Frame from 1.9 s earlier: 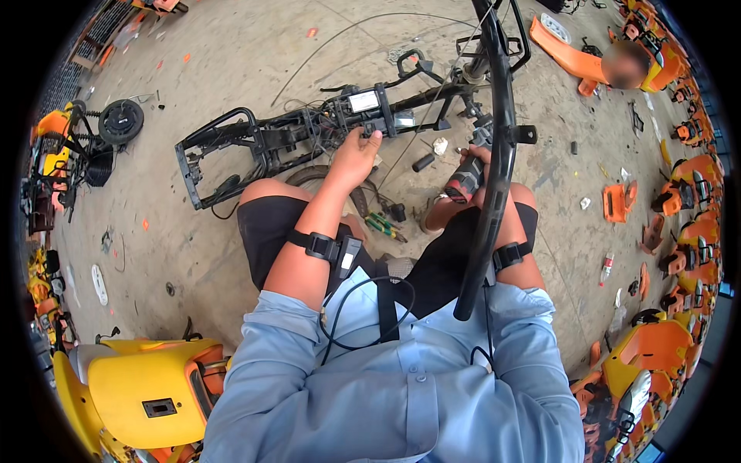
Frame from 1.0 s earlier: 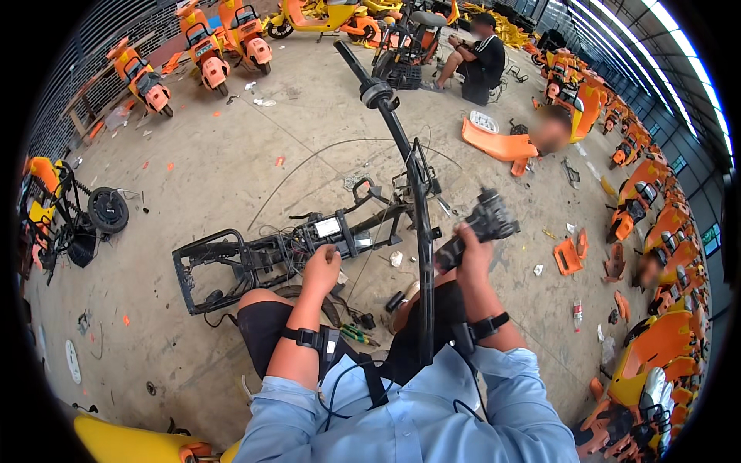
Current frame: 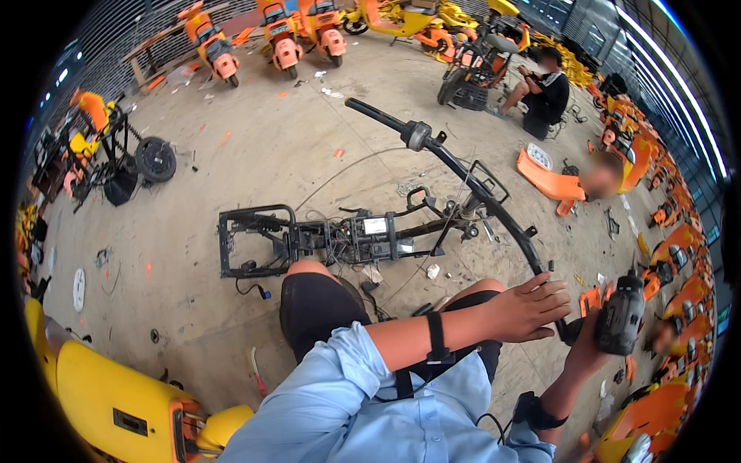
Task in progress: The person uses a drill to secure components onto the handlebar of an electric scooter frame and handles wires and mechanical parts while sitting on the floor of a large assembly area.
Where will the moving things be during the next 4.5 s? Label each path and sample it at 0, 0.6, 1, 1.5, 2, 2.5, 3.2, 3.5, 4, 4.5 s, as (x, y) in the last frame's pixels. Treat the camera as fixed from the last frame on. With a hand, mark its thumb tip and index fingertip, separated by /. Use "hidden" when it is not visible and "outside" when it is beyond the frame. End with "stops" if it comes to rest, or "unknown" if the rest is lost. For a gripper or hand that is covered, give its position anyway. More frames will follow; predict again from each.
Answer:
grey and red cordless drill: (616, 318) (579, 263) (575, 268) (572, 271) (576, 267) (577, 268) stops
black scooter handlebar: (480, 192) (473, 184) (470, 181) (466, 177) (468, 178) (464, 174) (465, 176) stops
small brass-coloured fitting: hidden (327, 170) (318, 121) (319, 123) (319, 126) (323, 125) (325, 123) hidden hidden hidden
left hand: (549, 329)/(565, 308) (339, 161)/(339, 153) (326, 126)/(331, 117) (327, 129)/(334, 119) (325, 132)/(335, 122) (331, 134)/(339, 123) (332, 133)/(338, 122) (331, 122)/(340, 120) (334, 110)/(342, 121) (335, 110)/(339, 123)
right hand: (598, 309)/(606, 307) (577, 267)/(602, 252) stops

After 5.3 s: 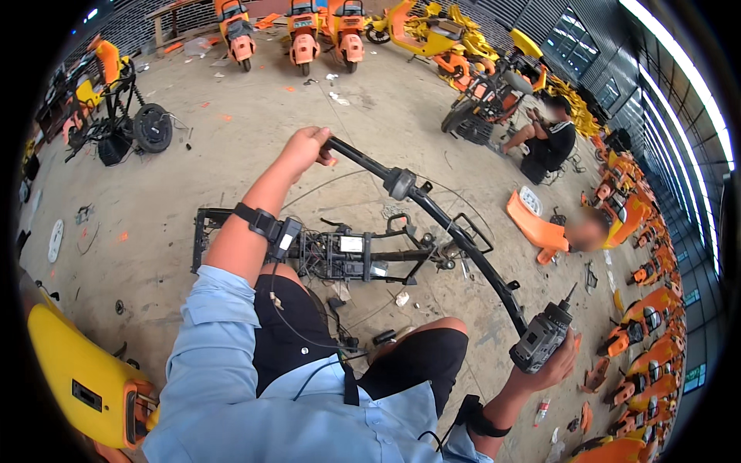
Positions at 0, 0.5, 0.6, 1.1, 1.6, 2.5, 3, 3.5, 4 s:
grey and red cordless drill: (541, 338) (541, 338) (542, 339) (550, 335) (558, 350) (565, 371) stops
black scooter handlebar: (454, 231) (455, 229) (454, 233) (460, 232) (470, 239) (482, 242) (487, 241) (487, 242) (480, 243)
small brass-coloured fitting: hidden hidden (312, 123) (296, 173) (358, 222) (380, 237) (375, 241) stops
left hand: (328, 128)/(332, 142) (335, 126)/(335, 141) (318, 117)/(314, 128) (291, 168)/(296, 168) (351, 211)/(361, 216) (378, 246)/(375, 222) (379, 255)/(373, 224) (381, 245)/(379, 220) (364, 227)/(378, 231)
right hand: (543, 329)/(571, 326) (542, 330)/(570, 327) (541, 332)/(570, 327) (548, 334)/(573, 328) (555, 343)/(573, 339) (559, 349)/(576, 350) (563, 345)/(579, 348) (562, 347)/(577, 345) (556, 352)/(574, 352)

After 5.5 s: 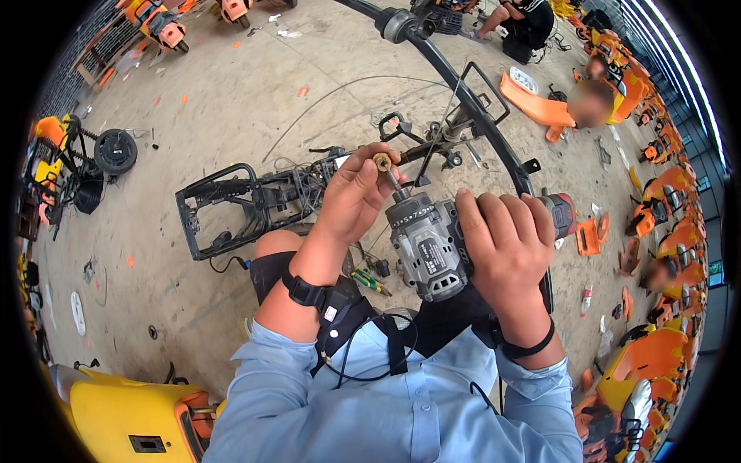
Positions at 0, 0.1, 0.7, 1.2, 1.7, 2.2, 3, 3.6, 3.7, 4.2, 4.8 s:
grey and red cordless drill: (446, 243) (442, 243) (433, 253) (491, 258) (468, 261) (409, 230) (395, 233) stops
small brass-coloured fitting: (382, 162) (381, 164) (367, 183) (429, 223) (428, 233) (378, 185) stops
left hand: (366, 161)/(388, 147) (365, 164)/(387, 150) (354, 199)/(369, 170) (425, 232)/(432, 214) (421, 237)/(430, 224) (369, 176)/(384, 174) stops
right hand: (475, 221)/(469, 196) (472, 220)/(467, 197) (460, 243)/(455, 209) (513, 227)/(500, 219) (481, 244)/(473, 228) (388, 248)/(393, 231) (385, 245)/(396, 230) (384, 244)/(394, 233) (385, 244)/(396, 234) (384, 245)/(393, 232) (385, 246)/(390, 229)

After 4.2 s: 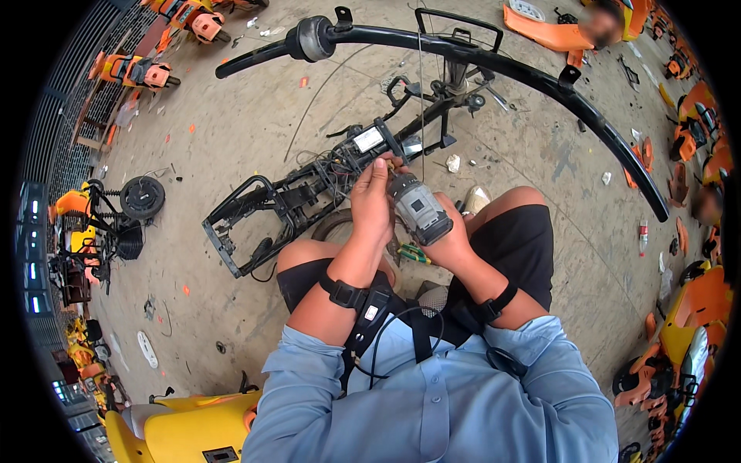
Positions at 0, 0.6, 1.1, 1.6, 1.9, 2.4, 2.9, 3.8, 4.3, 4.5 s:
grey and red cordless drill: (420, 210) (418, 210) (421, 205) (432, 207) (434, 201) (432, 205) (374, 175) (327, 172) stops
black scooter handlebar: (456, 50) (456, 50) (456, 50) (456, 50) (456, 50) (456, 50) (456, 50) (458, 67) (467, 68) (486, 99)
small brass-coloured fitting: (389, 163) (386, 163) (372, 163) (364, 167) (295, 106) hidden hidden hidden hidden hidden
left hand: (379, 160)/(392, 156) (376, 161)/(389, 156) (358, 158)/(374, 157) (349, 158)/(370, 165) (315, 145)/(270, 147) (378, 194)/(371, 167) (409, 194)/(404, 160) (348, 162)/(334, 155) (335, 162)/(328, 159) (338, 162)/(331, 159)
right hand: (410, 226)/(417, 210) (412, 227)/(412, 209) (407, 231)/(415, 205) (415, 232)/(422, 206) (420, 227)/(428, 205) (419, 229)/(425, 209) (396, 232)/(399, 165) (477, 256)/(496, 221) (563, 246)/(568, 228) (569, 277)/(573, 257)

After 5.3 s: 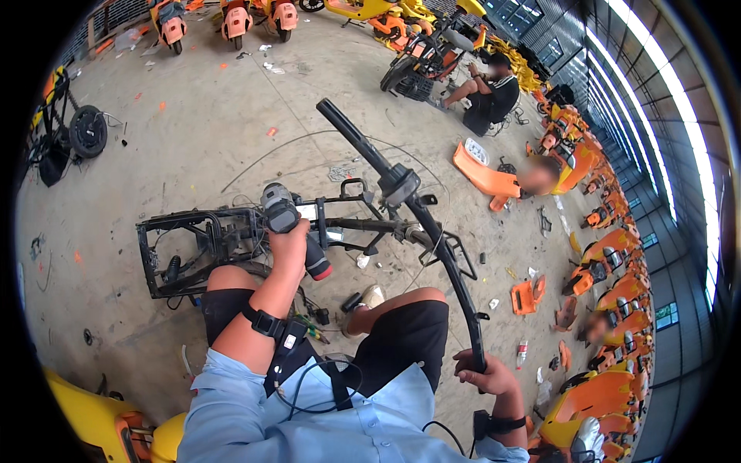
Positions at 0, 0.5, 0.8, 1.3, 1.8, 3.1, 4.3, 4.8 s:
black scooter handlebar: (435, 234) (442, 269) (445, 292) (448, 313) (444, 321) (442, 289) (437, 287) (435, 286)
left hand: (305, 222)/(299, 216) (304, 224)/(295, 215) (307, 224)/(296, 213) (308, 226)/(297, 215) (308, 226)/(297, 216) (291, 228)/(286, 223) (292, 218)/(293, 215) (291, 215)/(281, 212)
right hand: (461, 375)/(457, 360) (456, 387)/(451, 381) (454, 396)/(449, 390) (454, 404)/(448, 399) (449, 407)/(446, 400) (462, 389)/(457, 384) (484, 374)/(486, 366) (476, 366)/(489, 335)

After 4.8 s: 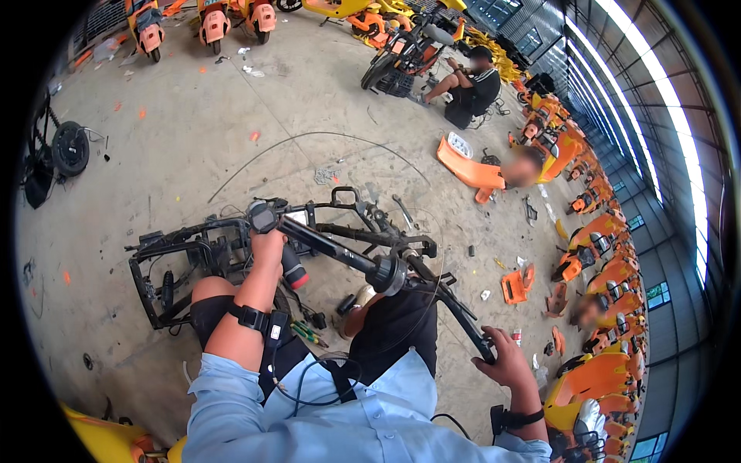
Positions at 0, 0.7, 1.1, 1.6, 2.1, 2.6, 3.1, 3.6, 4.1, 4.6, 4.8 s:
grey and red cordless drill: (267, 227) (277, 255) (275, 261) (285, 270) (268, 262) (301, 257) (264, 262) (256, 237) (275, 253) (270, 251) (270, 248)
black scooter handlebar: (431, 287) (470, 297) (470, 297) (470, 297) (470, 297) (470, 297) (470, 297) (429, 290) (425, 284) (422, 262) (422, 259)
left hand: (283, 224)/(273, 221) (278, 228)/(276, 226) (270, 225)/(270, 227) (281, 227)/(277, 220) (271, 234)/(266, 226) (295, 217)/(300, 221) (253, 223)/(256, 225) (268, 228)/(271, 232) (273, 227)/(272, 232) (272, 235)/(271, 237) (271, 233)/(270, 235)
right hand: (474, 361)/(486, 330) (610, 288)/(651, 226) (593, 276)/(633, 223) (582, 224)/(610, 185) (569, 226)/(600, 189) (601, 272)/(639, 235) (530, 299)/(567, 243) (474, 362)/(491, 340) (468, 340)/(486, 331) (475, 323)/(490, 315) (486, 318)/(492, 313)

